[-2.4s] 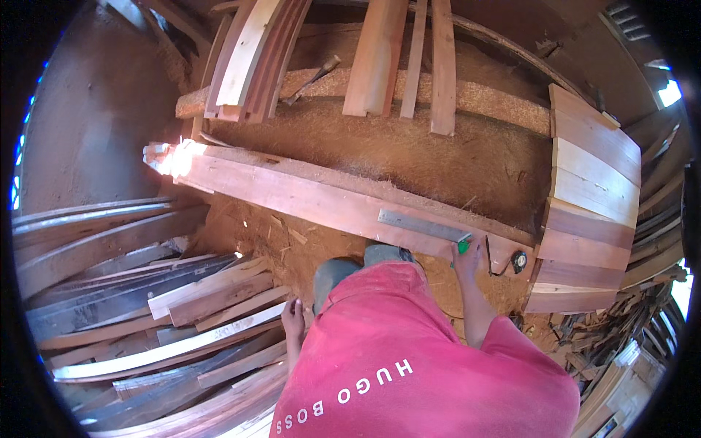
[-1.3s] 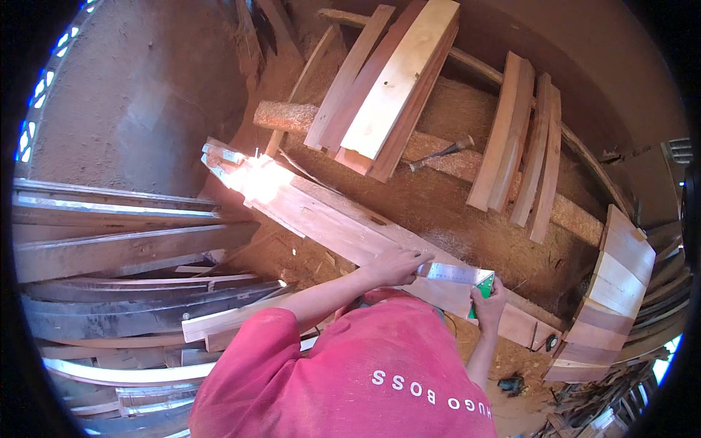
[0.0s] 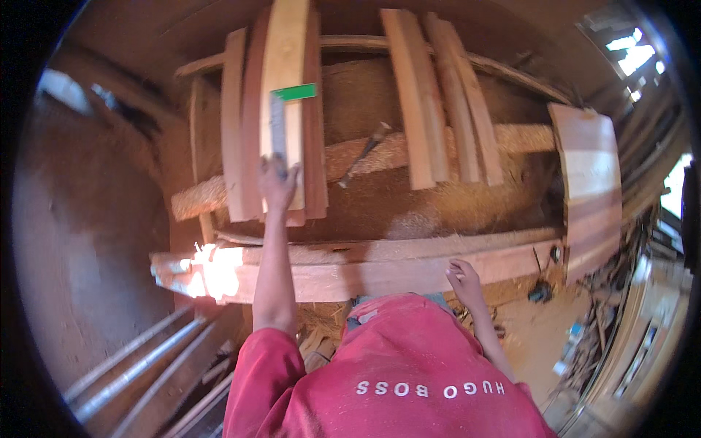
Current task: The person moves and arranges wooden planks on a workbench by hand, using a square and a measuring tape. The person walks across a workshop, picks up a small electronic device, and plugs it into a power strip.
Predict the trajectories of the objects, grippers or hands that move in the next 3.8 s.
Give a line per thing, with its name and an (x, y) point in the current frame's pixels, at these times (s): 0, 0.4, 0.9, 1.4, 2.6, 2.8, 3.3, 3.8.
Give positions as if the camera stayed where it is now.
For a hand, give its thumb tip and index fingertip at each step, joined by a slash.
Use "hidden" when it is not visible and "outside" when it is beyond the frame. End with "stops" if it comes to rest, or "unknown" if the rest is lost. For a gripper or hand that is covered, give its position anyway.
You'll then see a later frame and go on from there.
try square with green handle: (280, 123) (282, 138) stops
red-streaked wooden plank: (428, 96) (428, 96) (436, 109) (424, 104) (446, 284) (424, 289) (437, 272) (442, 268)
left hand: (297, 166)/(275, 154) (366, 244)/(364, 239) (345, 278)/(340, 271) (358, 302)/(349, 295) (422, 242)/(419, 243) (380, 269)/(380, 271) (399, 299)/(385, 287) (384, 282)/(387, 265)
right hand: (451, 271)/(456, 261) (444, 272)/(446, 263) (431, 177)/(446, 163) (425, 187)/(434, 174) (481, 363)/(500, 339) (492, 319)/(497, 302) (509, 266)/(507, 255) (511, 270)/(509, 257)

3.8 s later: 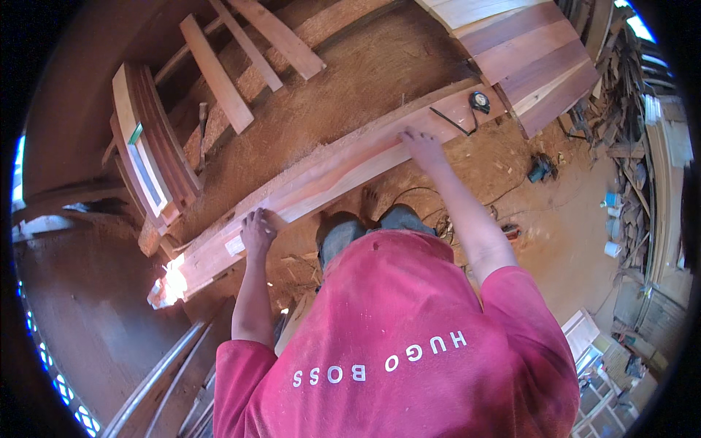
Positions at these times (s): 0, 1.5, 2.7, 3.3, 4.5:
red-streaked wooden plank: (323, 186) (170, 157) (307, 202) (333, 201) (347, 183)
left hand: (266, 228)/(261, 211) (145, 189)/(180, 118) (289, 210)/(289, 208) (310, 214)/(317, 211) (272, 243)/(256, 242)
right hand: (415, 146)/(404, 134) (322, 196)/(324, 127) (381, 197)/(354, 158) (388, 196)/(361, 163) (413, 158)/(395, 134)

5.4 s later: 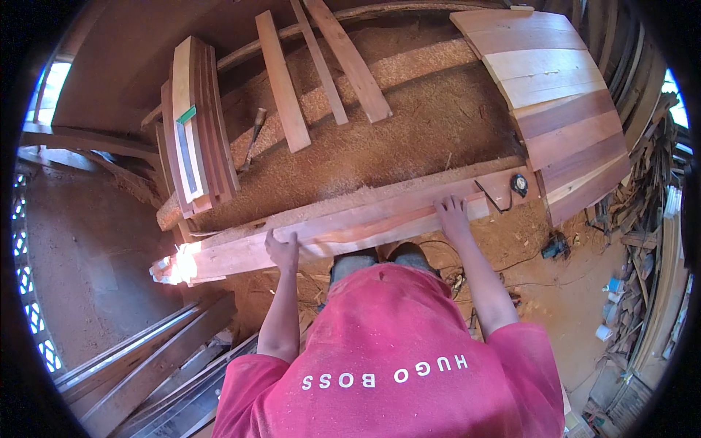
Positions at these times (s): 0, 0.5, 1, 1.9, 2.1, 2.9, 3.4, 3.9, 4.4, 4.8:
red-edged pale wooden plank: (321, 60) (321, 60) (321, 60) (321, 60) (321, 60) (321, 60) (321, 60) (315, 60) (304, 81) (408, 139)
light tan wooden plank: (283, 81) (279, 78) (267, 83) (282, 79) (279, 79) (271, 89) (277, 88) (278, 97) stops
left hand: (293, 235)/(269, 232) (319, 147)/(287, 140) (284, 134)/(295, 132) (309, 147)/(279, 139) (309, 148)/(280, 143) (288, 146)/(279, 146) (315, 151)/(286, 149) (356, 116)/(332, 109) (333, 141)/(321, 140) (325, 272)/(317, 247)
right hand: (445, 217)/(436, 199) (447, 223)/(443, 207) (446, 223)/(442, 209) (447, 223)/(443, 209) (447, 223)/(442, 208) (445, 220)/(441, 207) (450, 235)/(447, 207) (441, 245)/(446, 214) (458, 261)/(469, 244) (484, 171)/(473, 157)

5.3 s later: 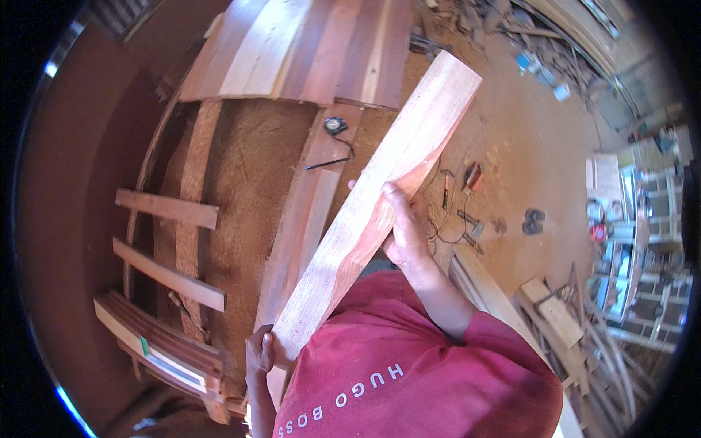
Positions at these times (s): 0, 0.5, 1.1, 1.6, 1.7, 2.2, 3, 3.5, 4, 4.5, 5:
red-edged pale wooden plank: (378, 197) (397, 197) (305, 253) (305, 265) (304, 258) (298, 266) (299, 270) (297, 265) (299, 265) (298, 265) (292, 281)
left hand: (270, 334)/(275, 329) (266, 323)/(272, 321) (302, 371)/(284, 357) (283, 363)/(270, 347) (287, 358)/(269, 342) (302, 331)/(268, 316) (303, 308)/(279, 292) (302, 311)/(277, 295) (303, 311)/(277, 294) (303, 309)/(279, 294) (300, 322)/(276, 309)
right hand: (388, 186)/(379, 172) (396, 199)/(392, 184) (297, 230)/(302, 230) (298, 242)/(318, 242) (303, 242)/(324, 238) (348, 180)/(344, 163) (348, 174)/(341, 163) (346, 179)/(339, 167) (344, 176)/(339, 171) (346, 175)/(340, 170) (339, 194)/(335, 190)

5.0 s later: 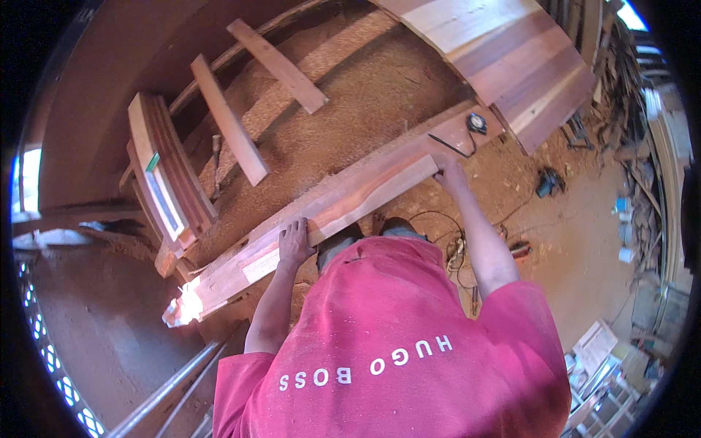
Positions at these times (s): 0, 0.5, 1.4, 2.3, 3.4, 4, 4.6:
red-edged pale wooden plank: (342, 212) (328, 225) stops
light tan wooden plank: (228, 120) (228, 120) (215, 122) (387, 169) (433, 212) (357, 247) (318, 241)
left hand: (313, 249)/(303, 223) (303, 243)/(286, 220) (223, 157)/(239, 154) (307, 294)/(286, 246) (265, 310)/(252, 271) (235, 307)/(209, 279) (225, 308)/(192, 284)
right hand: (433, 176)/(433, 170) (425, 191)/(426, 181) (440, 233)/(443, 228) (445, 127)/(420, 122) (439, 272)/(425, 227) (454, 259)/(439, 213) (432, 208)/(417, 182)

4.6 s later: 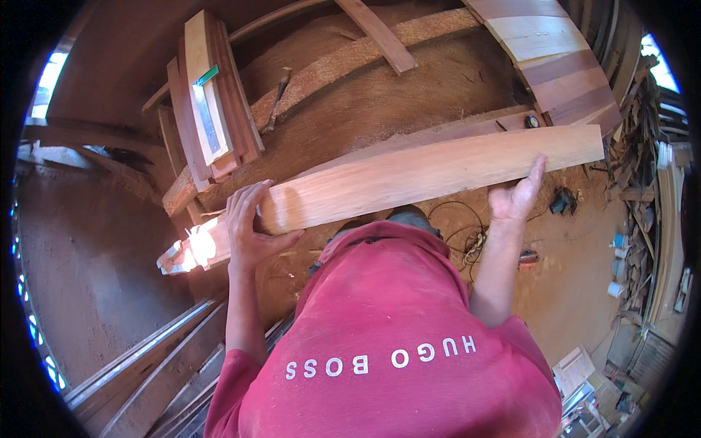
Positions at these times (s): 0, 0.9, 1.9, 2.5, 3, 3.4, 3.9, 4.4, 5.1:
light tan wooden plank: (433, 170) (454, 155) (424, 181) (419, 170) (358, 133) (311, 187) (329, 196) (324, 198) (280, 259)
rough reddish-brown wooden plank: (377, 31) (377, 31) (377, 31) (377, 31) (377, 31) (366, 19) (350, 24) (365, 9) (371, 172)
left hand: (299, 228)/(269, 185) (306, 239)/(294, 198) (305, 239)/(303, 202) (307, 240)/(305, 204) (352, 212)/(319, 193) (370, 264)/(335, 266) (387, 263)/(348, 275) (381, 273)/(348, 279) (354, 308)/(323, 317)
right hand: (546, 157)/(526, 140) (525, 145)/(500, 128) (457, 168)/(446, 160) (445, 158)/(433, 156) (374, 114)/(360, 126) (373, 29)/(380, 28) (357, 34)/(367, 21) (400, 37)/(402, 20) (446, 166)/(437, 147)

